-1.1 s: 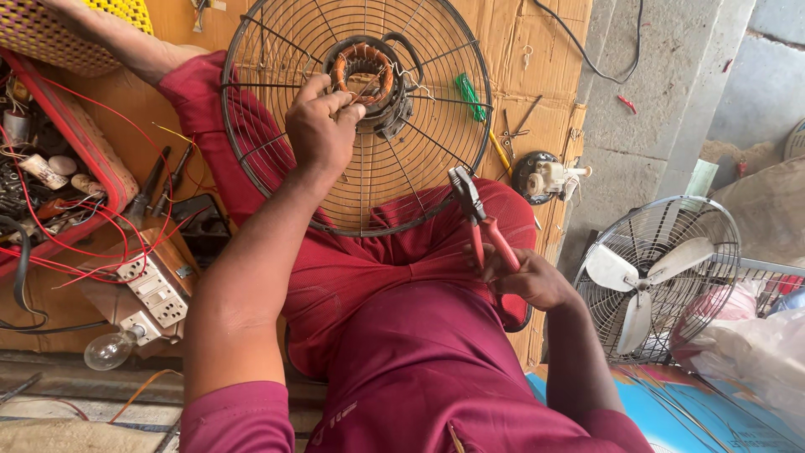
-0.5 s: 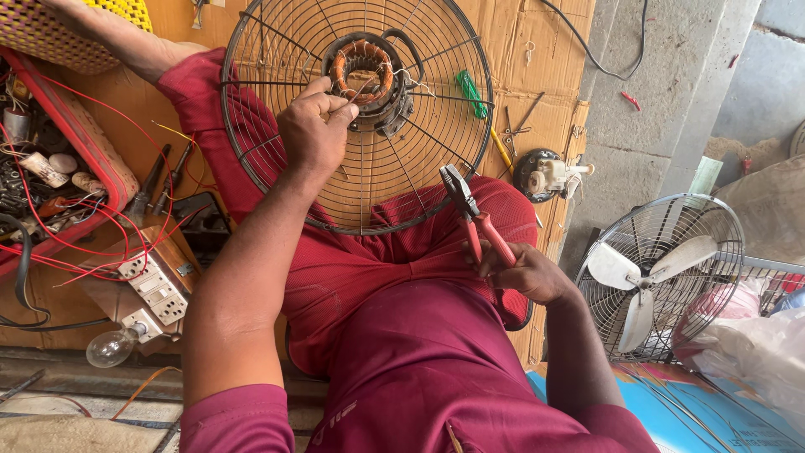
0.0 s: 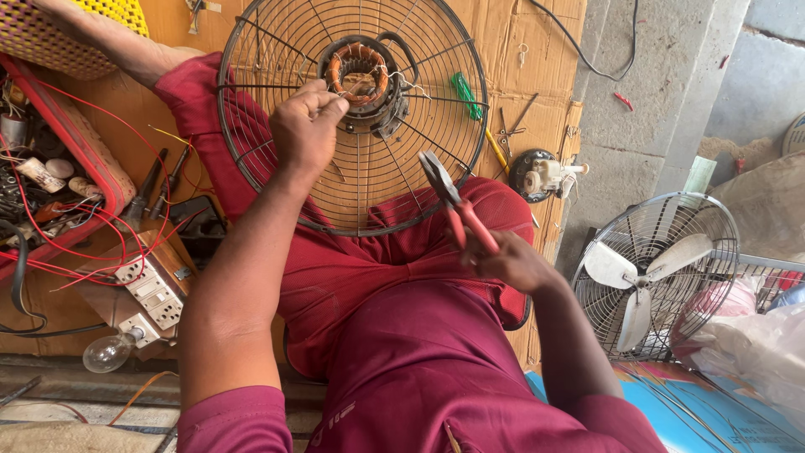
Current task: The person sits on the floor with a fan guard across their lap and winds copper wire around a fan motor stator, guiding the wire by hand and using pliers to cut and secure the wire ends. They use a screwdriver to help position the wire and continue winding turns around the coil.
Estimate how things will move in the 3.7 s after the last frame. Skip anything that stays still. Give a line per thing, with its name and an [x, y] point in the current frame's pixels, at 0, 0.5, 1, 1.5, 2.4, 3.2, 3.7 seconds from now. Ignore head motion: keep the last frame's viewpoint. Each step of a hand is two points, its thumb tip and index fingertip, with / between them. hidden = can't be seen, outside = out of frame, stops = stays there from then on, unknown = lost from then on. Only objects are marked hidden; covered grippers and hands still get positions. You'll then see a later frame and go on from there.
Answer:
red-handled pliers: [454, 204] [389, 137] [387, 128] [378, 136] [373, 139] [450, 235] [463, 248]
left hand: [344, 100]/[340, 96] [337, 87]/[342, 89] [339, 87]/[343, 85] [338, 88]/[343, 84] [339, 85]/[340, 78] [330, 82]/[331, 80] [327, 86]/[330, 83]
right hand: [481, 274]/[468, 263] [410, 215]/[396, 202] [403, 205]/[398, 196] [399, 211]/[386, 200] [394, 220]/[381, 207] [475, 274]/[467, 253] [437, 114]/[442, 96]

